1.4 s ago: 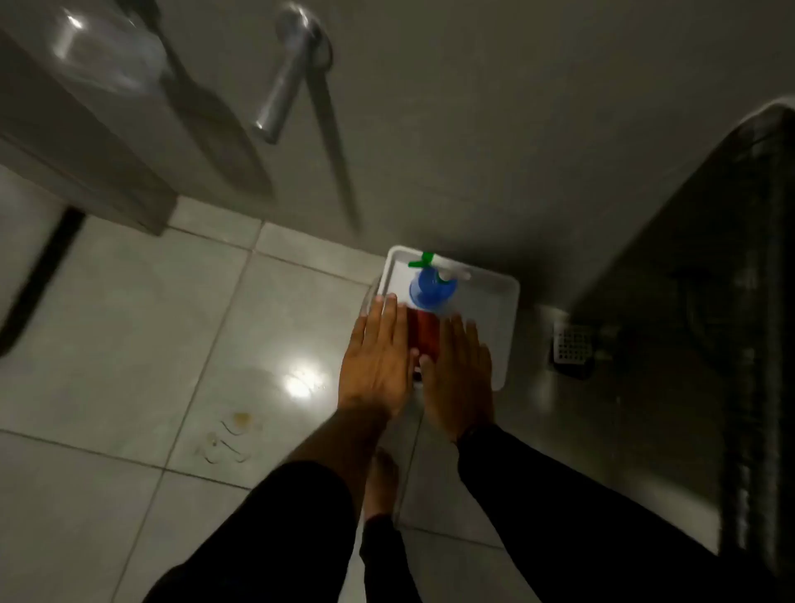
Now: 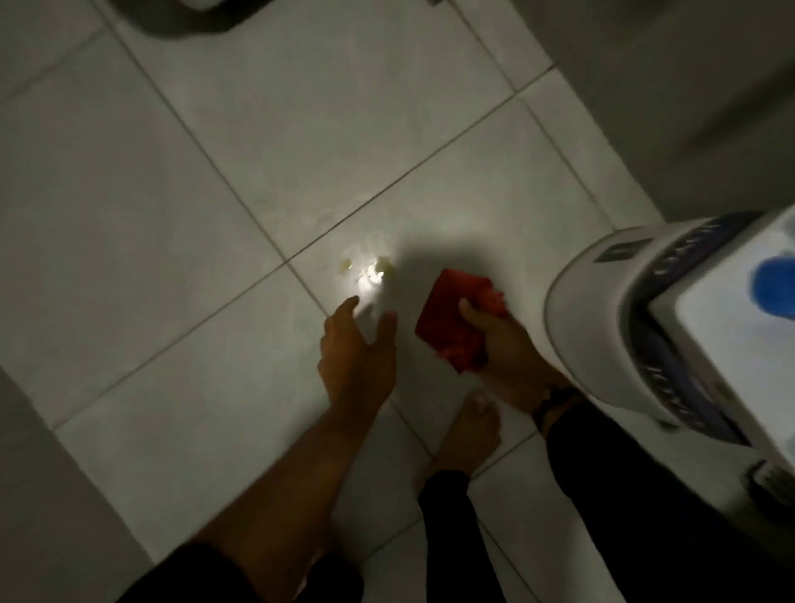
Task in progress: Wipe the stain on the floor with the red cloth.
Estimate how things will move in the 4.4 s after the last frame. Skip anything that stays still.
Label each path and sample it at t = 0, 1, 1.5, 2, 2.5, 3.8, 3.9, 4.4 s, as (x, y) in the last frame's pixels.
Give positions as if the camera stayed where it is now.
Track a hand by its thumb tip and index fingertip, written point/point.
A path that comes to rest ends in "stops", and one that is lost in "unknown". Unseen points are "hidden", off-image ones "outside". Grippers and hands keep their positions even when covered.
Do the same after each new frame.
red cloth: (457, 318) (341, 288) (350, 323) (430, 289) (444, 243) (298, 290) (301, 254) (296, 256)
left hand: (391, 312)/(356, 296) (287, 316)/(263, 288) stops
right hand: (458, 308)/(449, 298) (336, 293)/(330, 261) (344, 313)/(338, 283) (423, 292)/(439, 263) (420, 249)/(448, 220) (295, 295)/(284, 266) (311, 255)/(305, 221) (298, 259)/(291, 229)

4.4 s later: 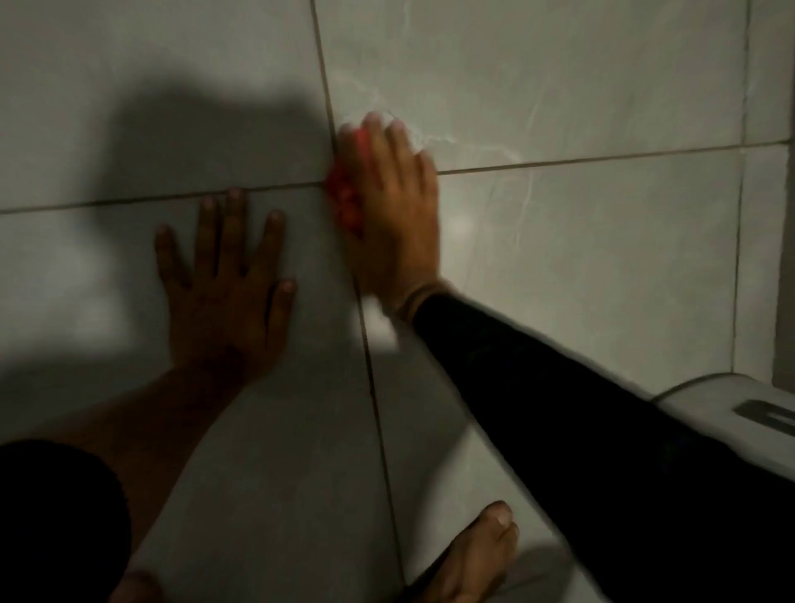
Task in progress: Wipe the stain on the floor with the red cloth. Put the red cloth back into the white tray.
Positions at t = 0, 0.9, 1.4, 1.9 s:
red cloth: (349, 185) (500, 352) (359, 444) outside
left hand: (281, 280)/(263, 212) (281, 279)/(262, 212) (292, 301)/(274, 242) outside
right hand: (354, 194)/(369, 135) (495, 345)/(529, 306) (367, 449)/(374, 401) outside

